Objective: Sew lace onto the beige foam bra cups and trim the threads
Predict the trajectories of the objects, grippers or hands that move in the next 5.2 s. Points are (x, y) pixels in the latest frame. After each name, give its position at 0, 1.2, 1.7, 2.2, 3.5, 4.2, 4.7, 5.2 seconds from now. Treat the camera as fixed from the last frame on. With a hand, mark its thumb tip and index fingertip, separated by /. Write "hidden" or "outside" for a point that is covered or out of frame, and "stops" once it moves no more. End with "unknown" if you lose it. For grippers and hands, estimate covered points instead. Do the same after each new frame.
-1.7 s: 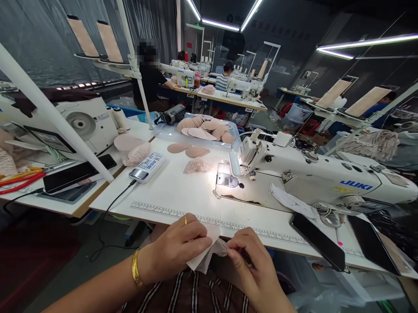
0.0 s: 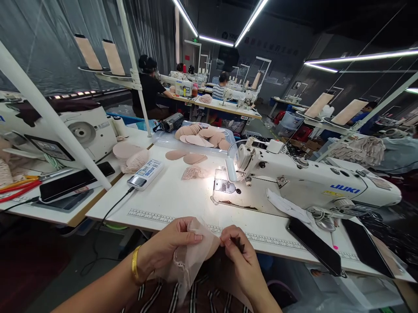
sheer beige lace and mesh cup cover: (191, 256) (201, 260) (194, 263) (197, 254) (196, 255) (192, 258) (195, 266) (190, 267)
beige teardrop foam bra pad: (206, 246) (203, 251) (198, 252) (200, 246) (198, 247) (194, 251) (197, 259) (192, 259)
black thread snips: hidden hidden (221, 252) (231, 250) hidden hidden hidden hidden
left hand: (203, 237)/(201, 237) (208, 243)/(207, 247) (210, 239)/(206, 247) (203, 237)/(201, 214) (213, 245)/(199, 234) (207, 243)/(199, 236) (209, 258)/(204, 245) (208, 240)/(203, 245)
right hand: (228, 238)/(226, 246) (216, 239)/(217, 234) (208, 253)/(211, 236) (212, 244)/(210, 235) (219, 245)/(215, 249) (213, 257)/(214, 252) (219, 268)/(213, 269) (223, 272)/(211, 269)

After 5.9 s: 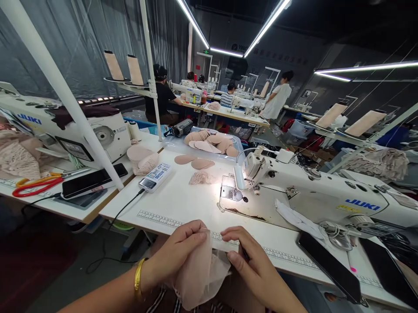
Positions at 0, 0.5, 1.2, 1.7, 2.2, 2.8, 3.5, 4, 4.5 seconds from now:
sheer beige lace and mesh cup cover: (199, 274) (206, 270) (203, 268) (199, 290) (204, 283) (203, 283) (203, 268) (186, 276) (152, 242)
beige teardrop foam bra pad: (195, 270) (206, 265) (200, 262) (204, 269) (208, 277) (209, 275) (208, 264) (200, 262) (190, 199)
black thread snips: (243, 253) (228, 250) (243, 258) (222, 273) (222, 262) (222, 251) hidden hidden (212, 199)
left hand: (210, 230)/(203, 243) (212, 245)/(208, 247) (206, 261)/(199, 261) (218, 257)/(204, 268) (223, 263)/(215, 258) (222, 254)/(222, 261) (221, 242)/(204, 251) (212, 239)/(200, 243) (158, 211)/(152, 221)
right hand: (227, 253)/(221, 246) (216, 257)/(221, 257) (228, 282)/(234, 272) (205, 297)/(209, 257) (229, 261)/(225, 246) (229, 262)/(219, 244) (204, 277)/(219, 243) (204, 250)/(207, 228) (198, 184)/(201, 187)

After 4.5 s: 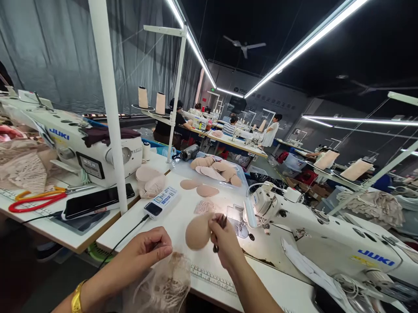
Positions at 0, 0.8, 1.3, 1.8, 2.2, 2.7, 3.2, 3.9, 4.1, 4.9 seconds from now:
sheer beige lace and mesh cup cover: (165, 285) (184, 286) (211, 302) (200, 297) (196, 264) (204, 256) (209, 251) (212, 247) (219, 215) (223, 221)
beige teardrop foam bra pad: (199, 231) (208, 192) (208, 192) (208, 192) (208, 192) (208, 190) (215, 207) (223, 230) (222, 217) hidden
black thread snips: (219, 233) (261, 257) stops
left hand: (175, 245)/(164, 257) (220, 246)/(213, 261) (203, 245)/(197, 255) (202, 245)/(193, 254) (211, 224)/(203, 228) (214, 191)/(213, 187) (218, 198)/(215, 200) (218, 230)/(219, 228) (216, 223)/(217, 231) (234, 233)/(231, 239)
right hand: (211, 215)/(213, 219) (232, 265)/(231, 248) (236, 248)/(236, 257) unknown

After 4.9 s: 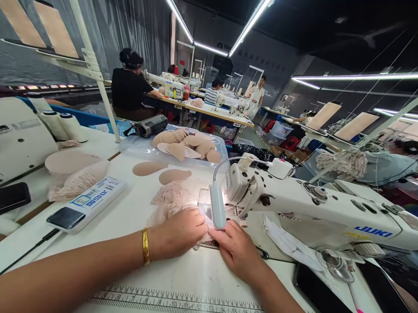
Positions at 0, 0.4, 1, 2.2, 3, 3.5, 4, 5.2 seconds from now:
sheer beige lace and mesh cup cover: (186, 217) (192, 216) (204, 227) (204, 213) (170, 282) (180, 288) (185, 277) (212, 268)
beige teardrop foam bra pad: hidden hidden hidden hidden (169, 289) (180, 297) (186, 286) (212, 257)
left hand: (201, 230)/(197, 240) (197, 230)/(196, 240) (202, 221)/(201, 229) (202, 211)/(204, 216) (171, 287)/(181, 262) (170, 268)/(183, 252) (180, 254)/(190, 247) unknown
right hand: (225, 240)/(210, 234) (224, 237)/(211, 235) (226, 234)/(214, 233) (223, 232)/(214, 231) (191, 295)/(194, 258) (202, 288)/(216, 248) (202, 282)/(219, 244) (225, 235)/(210, 236)

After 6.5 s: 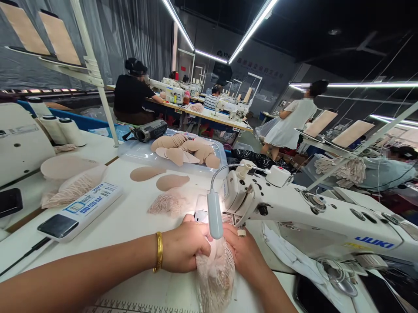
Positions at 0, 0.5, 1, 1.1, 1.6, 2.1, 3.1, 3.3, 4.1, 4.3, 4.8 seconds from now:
sheer beige lace and mesh cup cover: (216, 271) (210, 261) (210, 253) (211, 251) (213, 244) (207, 228) (209, 233) stops
beige teardrop foam bra pad: (215, 263) (210, 254) (210, 246) (211, 244) (212, 239) (208, 231) (213, 239) stops
left hand: (200, 258)/(193, 263) (192, 244)/(191, 247) (191, 239)/(195, 246) (190, 235)/(195, 242) (194, 235)/(196, 241) (203, 256)/(199, 242) (192, 231)/(198, 240) unknown

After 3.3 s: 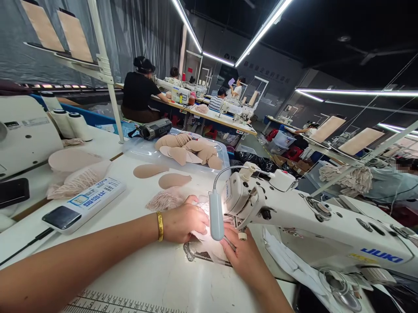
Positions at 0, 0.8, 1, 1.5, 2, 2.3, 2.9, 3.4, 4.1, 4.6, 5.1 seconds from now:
sheer beige lace and mesh cup cover: (210, 233) (210, 234) (210, 233) (210, 232) (210, 231) (207, 227) (203, 215) (204, 206) (194, 209) stops
beige teardrop foam bra pad: (213, 240) (214, 242) (214, 242) (214, 242) (213, 238) (209, 233) (204, 219) (204, 207) (195, 210) stops
sheer beige lace and mesh cup cover: (166, 201) (166, 201) (166, 201) (166, 201) (166, 201) (166, 201) (166, 201) (166, 201) (133, 242) (129, 274) outside
right hand: (226, 238)/(215, 228) (230, 234)/(223, 227) (231, 233)/(223, 225) (231, 235)/(226, 234) (229, 237)/(224, 238) (225, 243)/(217, 238) (224, 247)/(215, 251) (224, 238)/(215, 234) (194, 268)/(190, 250) (168, 277)/(179, 237) (176, 276)/(186, 239)

